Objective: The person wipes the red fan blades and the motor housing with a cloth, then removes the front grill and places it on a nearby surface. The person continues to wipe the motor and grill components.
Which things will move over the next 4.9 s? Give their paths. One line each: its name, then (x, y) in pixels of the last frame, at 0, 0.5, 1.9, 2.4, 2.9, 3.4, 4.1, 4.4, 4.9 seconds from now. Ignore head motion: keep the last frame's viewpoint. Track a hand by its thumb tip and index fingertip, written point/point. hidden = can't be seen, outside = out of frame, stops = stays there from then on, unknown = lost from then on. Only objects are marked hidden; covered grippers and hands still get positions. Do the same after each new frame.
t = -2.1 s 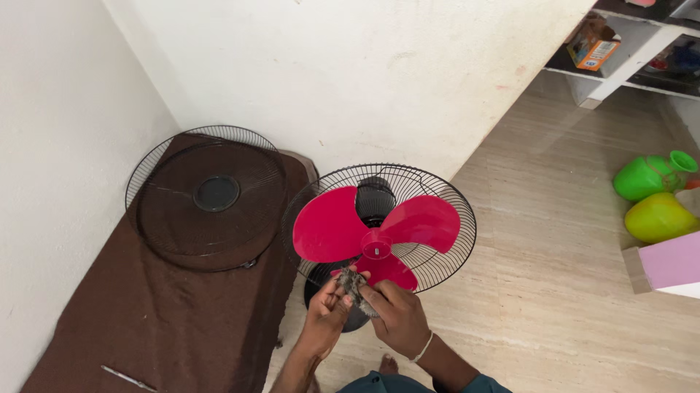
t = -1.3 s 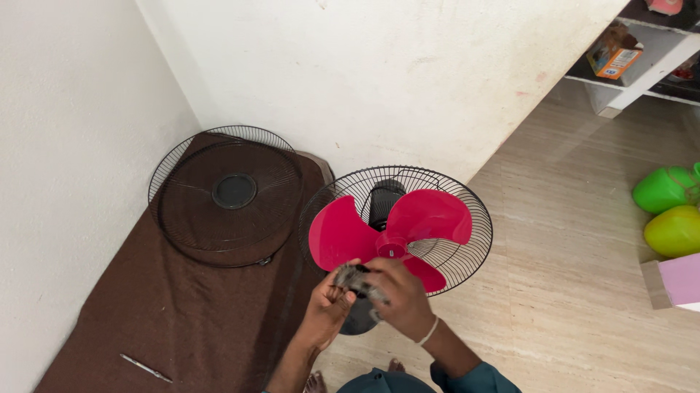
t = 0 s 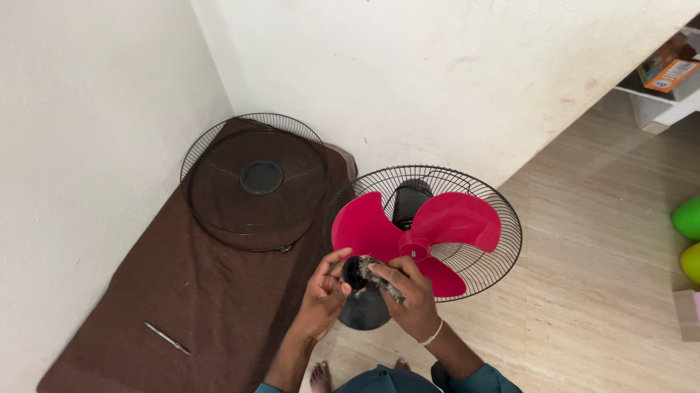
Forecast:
grey cleaning cloth: (377, 278) (366, 292) (324, 300) (361, 314) (356, 319) (289, 336) (267, 348) (274, 346) (271, 342)
black round fan blade cap: (353, 272) (347, 269) (299, 290) (333, 309) (343, 319) (264, 341) (222, 363) (178, 342) (147, 330)
left hand: (352, 281)/(351, 249) (349, 285)/(346, 253) (307, 302)/(300, 270) (334, 318)/(333, 284) (339, 323)/(333, 292) (277, 342)/(276, 307) (230, 358)/(236, 344) (183, 342)/(175, 333) (182, 335)/(152, 326)
right hand: (380, 287)/(372, 263) (363, 299)/(352, 279) (328, 315)/(318, 290) (349, 326)/(348, 307) (356, 334)/(340, 310) (292, 345)/(279, 321) (247, 345)/(260, 351) (254, 346)/(264, 350) (253, 348)/(259, 347)

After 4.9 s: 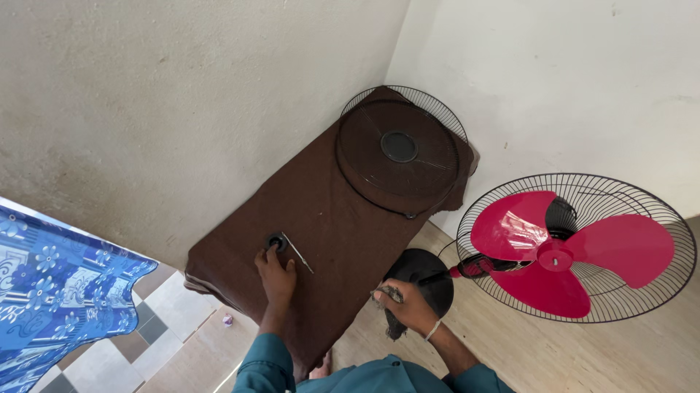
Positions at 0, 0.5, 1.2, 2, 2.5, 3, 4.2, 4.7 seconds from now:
grey cleaning cloth: (390, 297) (400, 305) (405, 310) (481, 319) (533, 317) (542, 238) (497, 200) (532, 188)
thin metal tool: (297, 252) (298, 250) (309, 294) (312, 295) (312, 295) hidden hidden hidden
left hand: (291, 261)/(272, 243) (306, 266)/(299, 268) (301, 316)/(300, 304) (471, 346)/(476, 333) (523, 339)/(526, 322) (487, 231)/(482, 209) (480, 225)/(480, 220) (487, 223)/(486, 216)
right hand: (375, 295)/(376, 297) (384, 299)/(386, 302) (389, 306)/(393, 309) (480, 324)/(480, 303) (531, 324)/(541, 305) (546, 250)/(559, 230) (495, 214)/(497, 194) (533, 202)/(531, 189)

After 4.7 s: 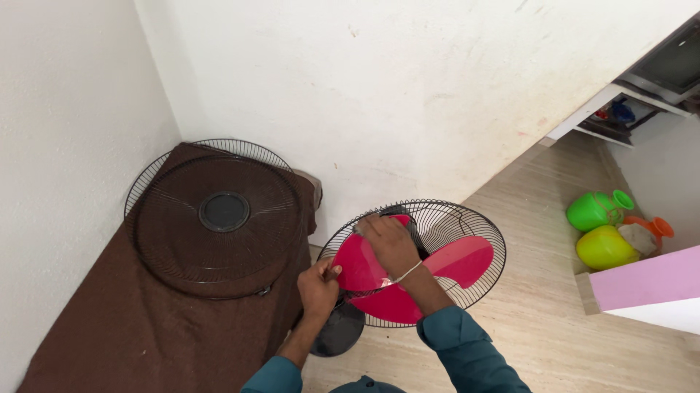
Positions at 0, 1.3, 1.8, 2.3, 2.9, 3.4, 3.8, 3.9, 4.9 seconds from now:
grey cleaning cloth: (362, 225) (344, 277) (348, 296) (361, 290) (340, 271) (380, 287) (395, 262) (397, 260) (390, 280)
left hand: (341, 268)/(338, 260) (330, 267)/(331, 261) (331, 266)/(330, 260) (331, 267)/(333, 260) (324, 271)/(329, 260) (325, 272)/(326, 263) stops
right hand: (368, 239)/(361, 226) (352, 301)/(344, 284) (352, 314)/(346, 298) (361, 306)/(358, 290) (345, 296)/(339, 277) (382, 308)/(385, 288) (394, 277)/(402, 264) (396, 278)/(400, 265) (400, 287)/(399, 273)

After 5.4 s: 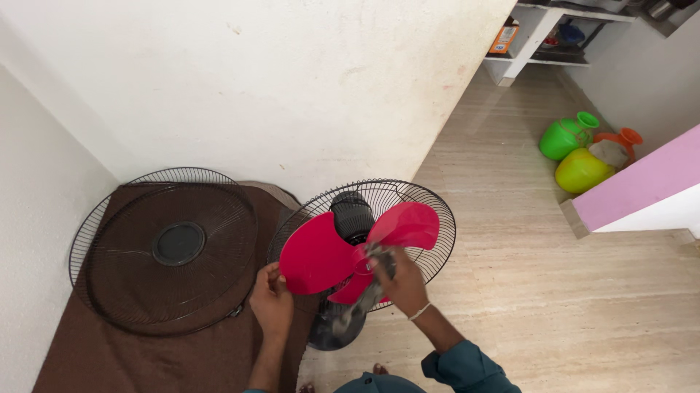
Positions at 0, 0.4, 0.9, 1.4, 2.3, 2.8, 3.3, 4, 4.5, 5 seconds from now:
grey cleaning cloth: (375, 270) (375, 244) (367, 241) (332, 235) (306, 231) (347, 240) (344, 250) (336, 262) (339, 269) (340, 270)
left hand: (282, 276)/(278, 263) (340, 270)/(340, 244) (363, 272)/(352, 248) (357, 278)/(348, 258) (352, 290)/(351, 275) (358, 300)/(359, 276) (311, 258)/(305, 242) (311, 249)/(300, 230) (313, 241)/(306, 238) (306, 251)/(300, 241)
right hand: (375, 263)/(379, 248) (376, 255)/(380, 235) (374, 254)/(369, 238) (344, 248)/(336, 232) (316, 246)/(313, 235) (352, 251)/(349, 237) (356, 264)/(347, 249) (350, 273)/(334, 252) (352, 282)/(333, 261) (353, 285)/(336, 263)

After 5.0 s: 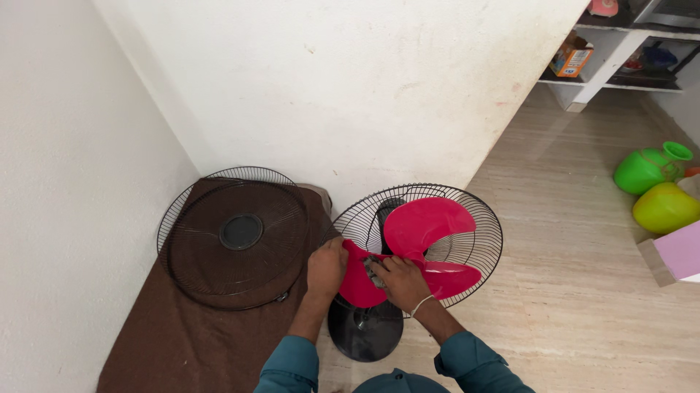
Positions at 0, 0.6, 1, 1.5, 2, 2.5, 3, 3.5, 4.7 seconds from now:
grey cleaning cloth: (374, 271) (357, 249) (379, 267) (429, 264) (369, 236) (394, 207) (435, 221) (472, 270) (425, 262)
left hand: (344, 248)/(341, 239) (341, 251)/(342, 240) (336, 248)/(338, 239) (368, 261)/(368, 242) (391, 285)/(385, 258) (387, 285)/(383, 263) (386, 280)/(382, 259) (384, 272)/(382, 259) (392, 270)/(385, 259)
right hand: (385, 287)/(371, 263) (362, 262)/(356, 239) (382, 282)/(378, 270) (433, 259)/(433, 240) (380, 245)/(370, 232) (396, 217)/(393, 204) (437, 229)/(433, 214) (482, 262)/(474, 253) (418, 273)/(420, 250)

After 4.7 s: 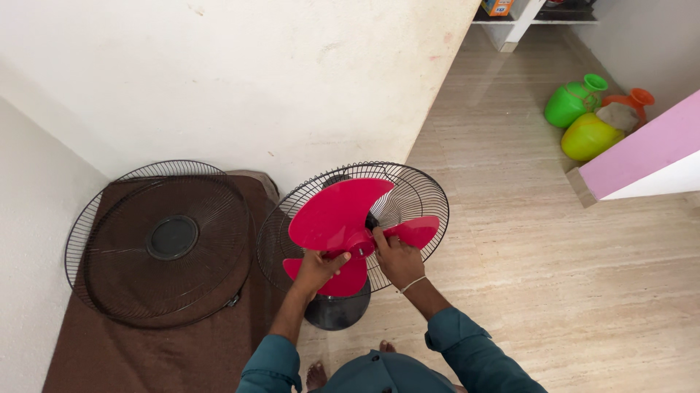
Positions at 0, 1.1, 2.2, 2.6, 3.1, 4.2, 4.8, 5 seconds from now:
grey cleaning cloth: (383, 238) (381, 247) (382, 249) (387, 252) (394, 261) (464, 272) (385, 310) (400, 309)
red three-blade fan propeller: (360, 245) (358, 247) (360, 251) (365, 254) (368, 260) (344, 296) (376, 317) (389, 319)
left hand: (350, 253)/(342, 243) (350, 259)/(343, 248) (351, 265)/(343, 249) (354, 266)/(345, 252) (360, 275)/(351, 259) (345, 313)/(329, 296) (364, 324)/(359, 312) (382, 335)/(381, 319)
right hand: (377, 249)/(377, 227) (376, 248)/(378, 236) (377, 250)/(380, 242) (382, 251)/(385, 243) (386, 259)/(389, 252) (459, 256)/(453, 247) (396, 337)/(380, 310) (416, 333)/(400, 311)

